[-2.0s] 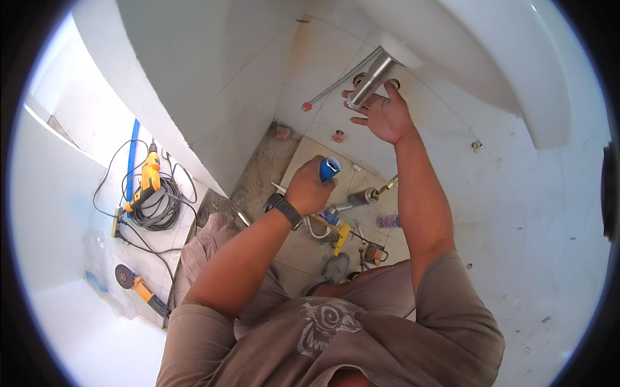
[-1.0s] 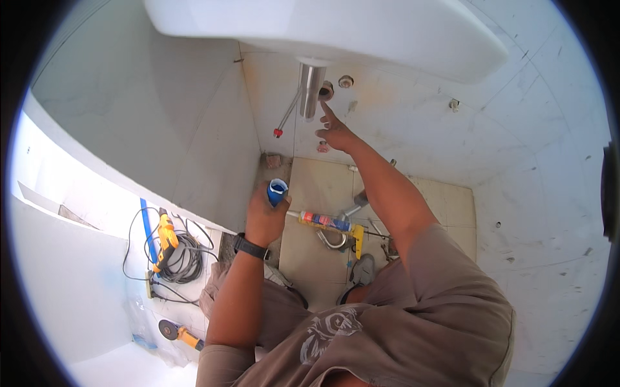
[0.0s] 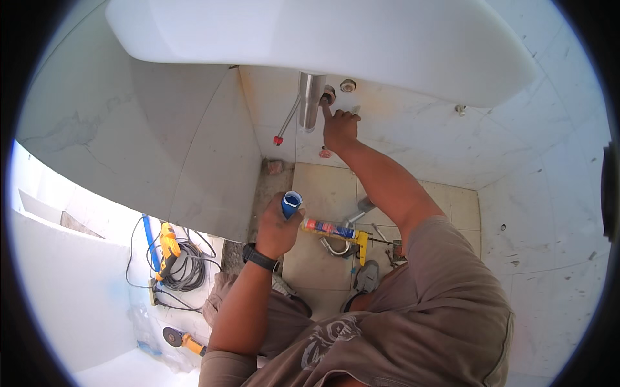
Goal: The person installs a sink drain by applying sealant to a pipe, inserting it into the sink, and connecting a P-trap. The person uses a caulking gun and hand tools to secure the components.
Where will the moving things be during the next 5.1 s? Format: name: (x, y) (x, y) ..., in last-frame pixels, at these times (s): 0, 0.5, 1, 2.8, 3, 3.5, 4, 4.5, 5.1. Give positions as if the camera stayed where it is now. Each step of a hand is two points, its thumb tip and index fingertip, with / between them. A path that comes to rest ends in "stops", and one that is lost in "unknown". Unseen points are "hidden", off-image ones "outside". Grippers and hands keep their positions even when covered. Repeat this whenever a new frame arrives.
short blue PVC pipe: (291, 205) (291, 205) (288, 197) (289, 149) (289, 146) (288, 148) (287, 146) (285, 147) (282, 144)
left hand: (301, 212)/(293, 198) (302, 211)/(291, 197) (305, 203)/(293, 191) (307, 145)/(291, 133) (308, 142)/(293, 132) (308, 145)/(294, 139) (305, 141)/(292, 139) (302, 111)/(281, 89) (316, 80)/(306, 76)
right hand: (332, 129)/(326, 100) (333, 136)/(330, 105) (337, 143)/(338, 113) (286, 162)/(298, 134) (287, 160)/(296, 133) (287, 165)/(288, 138) (282, 160)/(291, 132) (279, 145)/(287, 136) (270, 145)/(274, 142)

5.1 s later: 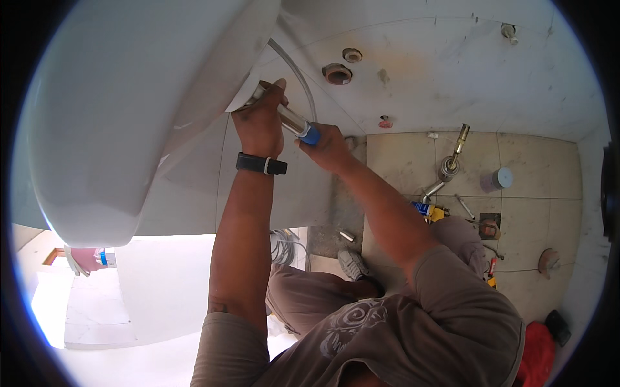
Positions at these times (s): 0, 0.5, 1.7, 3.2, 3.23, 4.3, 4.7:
short blue PVC pipe: (313, 137) (310, 135) (308, 136) (306, 137) (307, 136) (320, 142) (330, 135)
left hand: (283, 83)/(273, 84) (279, 78)/(271, 83) (274, 86)/(274, 85) (284, 88)/(273, 87) (283, 86)/(272, 86) (326, 164)/(311, 138) (354, 140)/(349, 125)
right hand: (298, 143)/(305, 138) (293, 137)/(306, 129) (300, 141)/(310, 138) (297, 139)/(306, 133) (296, 137)/(306, 132) (351, 144)/(359, 127) (284, 102)/(288, 77)

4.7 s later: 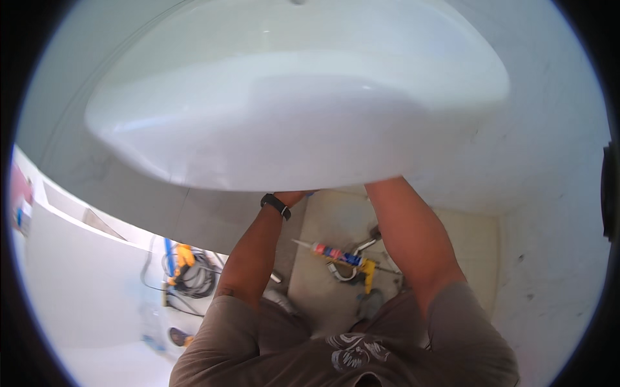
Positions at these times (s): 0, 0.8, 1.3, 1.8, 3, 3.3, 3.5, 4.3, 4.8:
short blue PVC pipe: (304, 176) (325, 170) stops
left hand: (322, 186)/(320, 172) (332, 173)/(326, 177) (336, 173)/(327, 175) (333, 174)/(326, 179) (334, 181)/(325, 185) (328, 173)/(323, 176) (327, 174)/(325, 176) (332, 181)/(325, 180) (328, 171)/(323, 171)
right hand: (293, 132)/(299, 111) (296, 118)/(291, 100) (296, 121)/(289, 101) (294, 121)/(289, 100) (296, 119)/(291, 102) stops

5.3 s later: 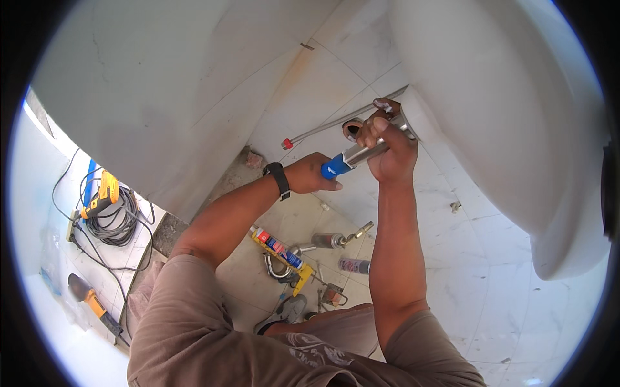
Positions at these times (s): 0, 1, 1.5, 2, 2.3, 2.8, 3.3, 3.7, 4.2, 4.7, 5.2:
left hand: (338, 189)/(325, 185) (337, 191)/(325, 187) (337, 174)/(330, 172) (338, 193)/(324, 188) (339, 184)/(323, 183) (337, 173)/(329, 173) (336, 193)/(325, 187) (338, 192)/(326, 188) (336, 173)/(328, 174) (339, 189)/(327, 185) (342, 181)/(325, 181)

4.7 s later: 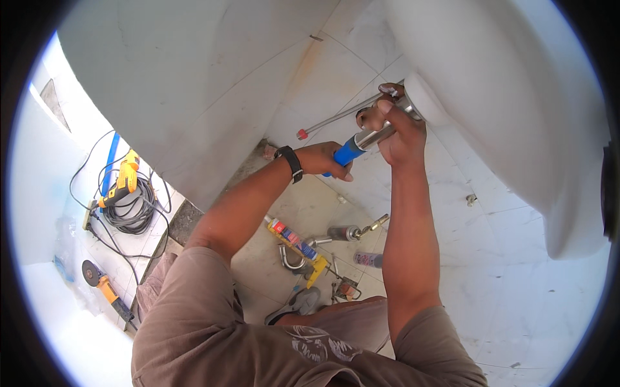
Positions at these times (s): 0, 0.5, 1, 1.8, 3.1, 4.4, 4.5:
left hand: (351, 178)/(340, 174) (355, 170)/(338, 170) (354, 163)/(343, 164) (354, 172)/(339, 171) (261, 242)/(260, 221) (281, 250)/(280, 227) (283, 250)/(282, 226)
right hand: (384, 106)/(381, 88) (383, 105)/(384, 91) (381, 104)/(381, 88) (386, 102)/(383, 87) (349, 166)/(348, 118) (339, 176)/(362, 140) (339, 178)/(362, 142)

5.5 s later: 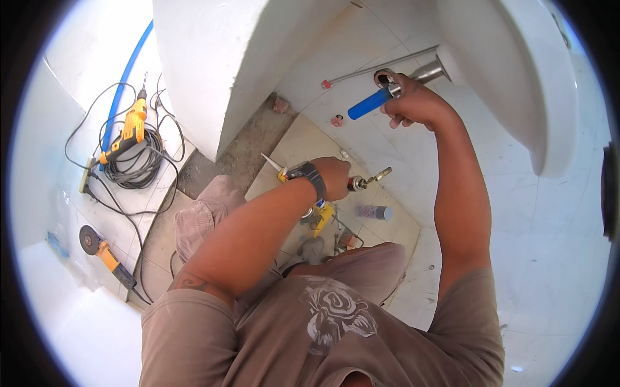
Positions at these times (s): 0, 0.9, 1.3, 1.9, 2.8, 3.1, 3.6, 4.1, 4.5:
left hand: (341, 192)/(340, 175) (350, 200)/(352, 186) (345, 203)/(343, 185) (331, 203)/(330, 181) (328, 201)/(328, 182) (327, 201)/(326, 182) (325, 202)/(325, 181) (322, 203)/(323, 179) (321, 205)/(322, 182)
right hand: (385, 110)/(388, 82) (380, 105)/(389, 93) (375, 124)/(394, 89) (384, 140)/(389, 97) (390, 126)/(396, 92) (391, 126)/(392, 91) (365, 124)/(376, 100) (343, 96)/(367, 76) (333, 91)/(364, 75)

